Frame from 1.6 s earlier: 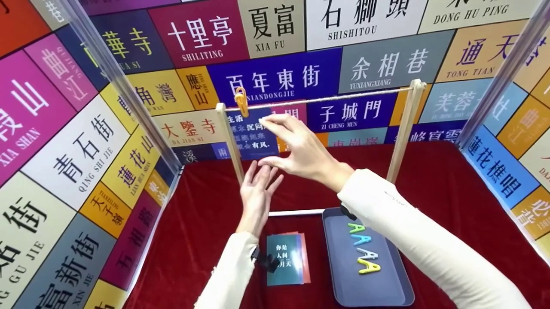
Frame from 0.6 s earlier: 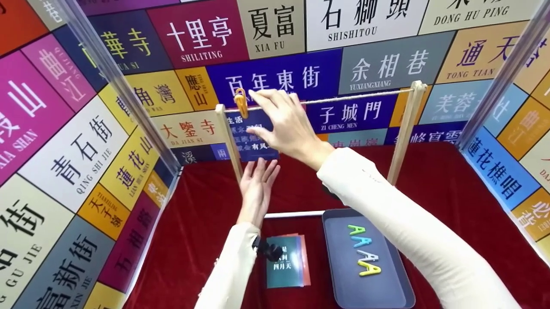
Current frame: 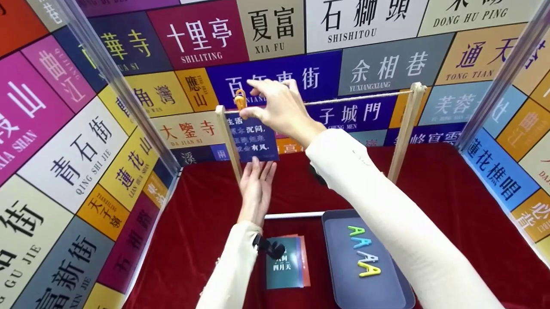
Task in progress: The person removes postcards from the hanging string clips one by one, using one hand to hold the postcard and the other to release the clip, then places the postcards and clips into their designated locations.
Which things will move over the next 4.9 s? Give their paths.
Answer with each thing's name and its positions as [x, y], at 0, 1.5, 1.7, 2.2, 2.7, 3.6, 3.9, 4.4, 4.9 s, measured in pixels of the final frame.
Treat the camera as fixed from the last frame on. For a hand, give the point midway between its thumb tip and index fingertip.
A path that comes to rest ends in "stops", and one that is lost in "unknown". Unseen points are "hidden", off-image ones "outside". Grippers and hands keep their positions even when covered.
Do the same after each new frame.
dark blue postcard with white text: [253, 137] [254, 140] [256, 142] [257, 144] [257, 144] [257, 147] [259, 152] [260, 154] [261, 157]
orange clip: [241, 101] [244, 105] [247, 103] [256, 96] [265, 97] [281, 100] [289, 109] [305, 115] [312, 128]
left hand: [260, 154] [259, 158] [260, 160] [262, 162] [262, 163] [259, 166] [261, 170] [261, 173] [263, 176]
right hand: [250, 93] [245, 96] [249, 93] [258, 86] [269, 86] [283, 92] [291, 103] [308, 109] [316, 122]

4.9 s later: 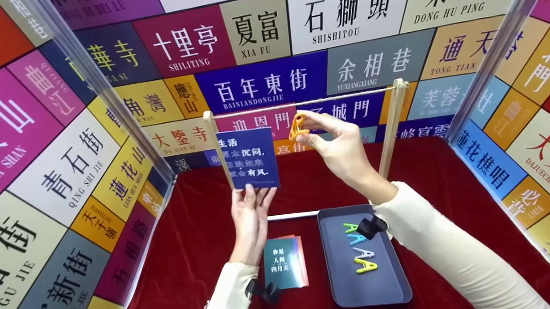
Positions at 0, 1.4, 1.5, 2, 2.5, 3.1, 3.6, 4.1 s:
dark blue postcard with white text: [248, 159] [258, 167] [258, 167] [257, 169] [260, 175] [260, 185] [263, 194] [266, 201]
orange clip: [297, 128] [336, 148] [337, 150] [343, 157] [354, 168] [362, 180] [369, 191] [366, 203]
left hand: [254, 178] [261, 186] [261, 186] [261, 187] [263, 193] [263, 203] [266, 207] [268, 212]
right hand: [302, 122] [337, 146] [338, 146] [346, 154] [356, 165] [365, 175] [370, 187] [369, 198]

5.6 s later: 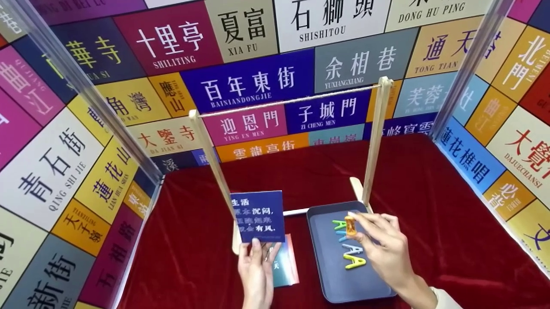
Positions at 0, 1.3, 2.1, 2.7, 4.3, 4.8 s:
dark blue postcard with white text: [259, 217] [263, 237] [265, 245] [268, 253] [268, 263] [270, 263]
orange clip: [351, 227] [347, 251] [346, 262] [350, 272] [358, 283] [358, 284]
left hand: [261, 230] [266, 256] [268, 266] [268, 272] [267, 284] [268, 283]
right hand: [356, 220] [352, 242] [350, 255] [352, 266] [358, 277] [357, 278]

